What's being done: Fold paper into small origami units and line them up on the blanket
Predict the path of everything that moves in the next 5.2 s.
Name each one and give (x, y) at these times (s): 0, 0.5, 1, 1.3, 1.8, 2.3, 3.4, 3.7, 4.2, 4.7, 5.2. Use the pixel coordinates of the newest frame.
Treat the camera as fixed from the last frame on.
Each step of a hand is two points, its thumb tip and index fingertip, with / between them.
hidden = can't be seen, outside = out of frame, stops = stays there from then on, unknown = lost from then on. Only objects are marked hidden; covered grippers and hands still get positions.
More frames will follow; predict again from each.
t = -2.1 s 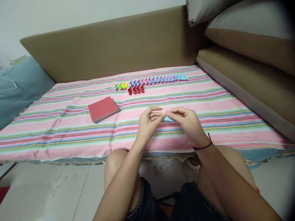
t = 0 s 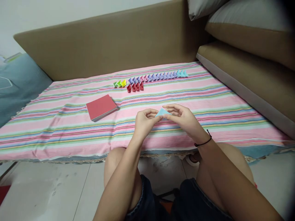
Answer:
left hand: (166, 118)/(161, 115) (166, 117)/(164, 115) (164, 115)/(162, 117) (162, 111)/(158, 116) (163, 111)/(163, 115) (166, 120)/(161, 115) (166, 115)/(164, 117) (168, 118)/(163, 116) (166, 116)/(163, 118) (163, 113)/(159, 111) (166, 113)/(164, 105)
right hand: (163, 115)/(163, 109) (162, 117)/(164, 113) (164, 116)/(164, 111) (163, 113)/(164, 109) (169, 106)/(168, 111) (162, 115)/(164, 111) (167, 108)/(168, 105) (164, 112)/(165, 108) (166, 111)/(164, 108) (167, 111)/(165, 109) (166, 110)/(167, 108)

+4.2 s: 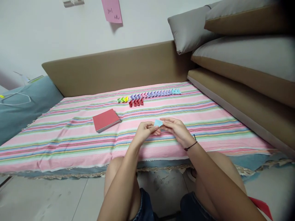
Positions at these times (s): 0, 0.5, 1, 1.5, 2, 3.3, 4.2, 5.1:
left hand: (162, 126)/(160, 129) (160, 124)/(157, 123) (162, 124)/(161, 117) (159, 122)/(157, 121) (157, 122)/(157, 123) (157, 121)/(157, 122) (157, 123)/(157, 121) (160, 124)/(158, 123)
right hand: (163, 122)/(161, 120) (162, 122)/(161, 121) (161, 121)/(163, 120) (160, 123)/(160, 120) (159, 125)/(161, 125) (158, 124)/(158, 127) (162, 121)/(160, 122) (158, 126)/(159, 128)

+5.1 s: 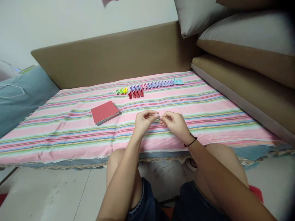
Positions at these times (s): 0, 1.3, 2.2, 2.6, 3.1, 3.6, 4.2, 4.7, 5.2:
light blue origami paper: (159, 117) (159, 113) (157, 116) (157, 117) (159, 116) (158, 117) (159, 117) (167, 114) (160, 114)
left hand: (161, 116)/(159, 114) (163, 117)/(161, 108) (158, 112)/(157, 113) (157, 112)/(157, 112) (158, 112)/(158, 113) (157, 111)/(156, 112) (157, 112)/(156, 114) (169, 120)/(166, 109) (158, 112)/(160, 107)
right hand: (159, 118)/(160, 120) (162, 113)/(164, 117) (160, 116)/(159, 115) (160, 118)/(159, 114) (161, 115)/(160, 113) (161, 116)/(160, 114) (161, 118)/(160, 114) (165, 114)/(169, 112) (164, 116)/(160, 110)

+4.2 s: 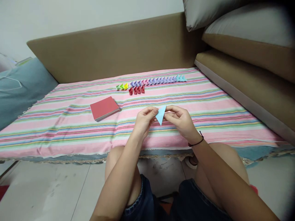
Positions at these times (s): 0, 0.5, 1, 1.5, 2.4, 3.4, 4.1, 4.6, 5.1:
light blue origami paper: (161, 114) (169, 111) (162, 111) (161, 111) (165, 115) (167, 116) (167, 115) (168, 112) (169, 111)
left hand: (159, 109)/(158, 111) (171, 117)/(168, 106) (159, 109)/(162, 104) (163, 112)/(159, 107) (169, 116)/(165, 115) (165, 114)/(166, 115) (165, 113)/(165, 113) (163, 110)/(164, 109) (163, 117)/(163, 117)
right hand: (163, 115)/(162, 111) (167, 111)/(171, 110) (166, 114)/(162, 107) (165, 110)/(164, 108) (167, 111)/(167, 112) (168, 115)/(167, 115) (167, 116)/(166, 112) (174, 108)/(171, 103) (177, 110)/(174, 107)

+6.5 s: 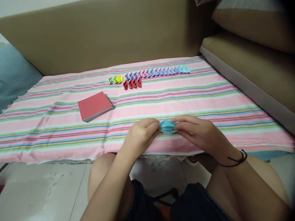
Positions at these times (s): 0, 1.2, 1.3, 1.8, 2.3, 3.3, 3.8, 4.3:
light blue origami paper: (167, 126) (166, 125) (166, 126) (166, 123) (166, 124) (166, 120) (166, 121) (166, 123)
left hand: (159, 128)/(160, 132) (171, 129)/(168, 125) (170, 129)/(167, 126) (170, 126)/(167, 126) (169, 128)/(165, 126) (166, 121)/(164, 121) (164, 119)/(163, 122) (165, 119)/(167, 123)
right hand: (177, 130)/(172, 133) (172, 129)/(173, 128) (171, 128)/(174, 127) (169, 124)/(170, 118) (168, 128)/(169, 118) (169, 121)/(170, 118) (174, 118)/(170, 119) (172, 120)/(170, 120)

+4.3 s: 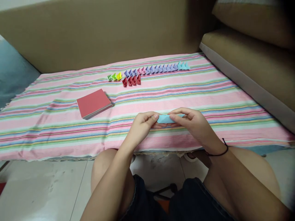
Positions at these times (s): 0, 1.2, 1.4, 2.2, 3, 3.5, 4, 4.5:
light blue origami paper: (165, 119) (165, 120) (165, 117) (162, 114) (165, 118) (166, 119) (173, 122) (173, 121)
left hand: (165, 114)/(167, 119) (161, 119)/(163, 119) (158, 116)/(156, 116) (158, 110)/(157, 102) (164, 116)/(165, 109) (165, 120)/(167, 109) (169, 122)/(174, 111) (173, 120)/(174, 111)
right hand: (171, 116)/(169, 116) (171, 119)/(169, 118) (173, 116)/(173, 118) (168, 117)/(166, 112) (169, 120)/(167, 116) (169, 118)/(167, 119) (169, 116)/(171, 109) (171, 115)/(171, 109)

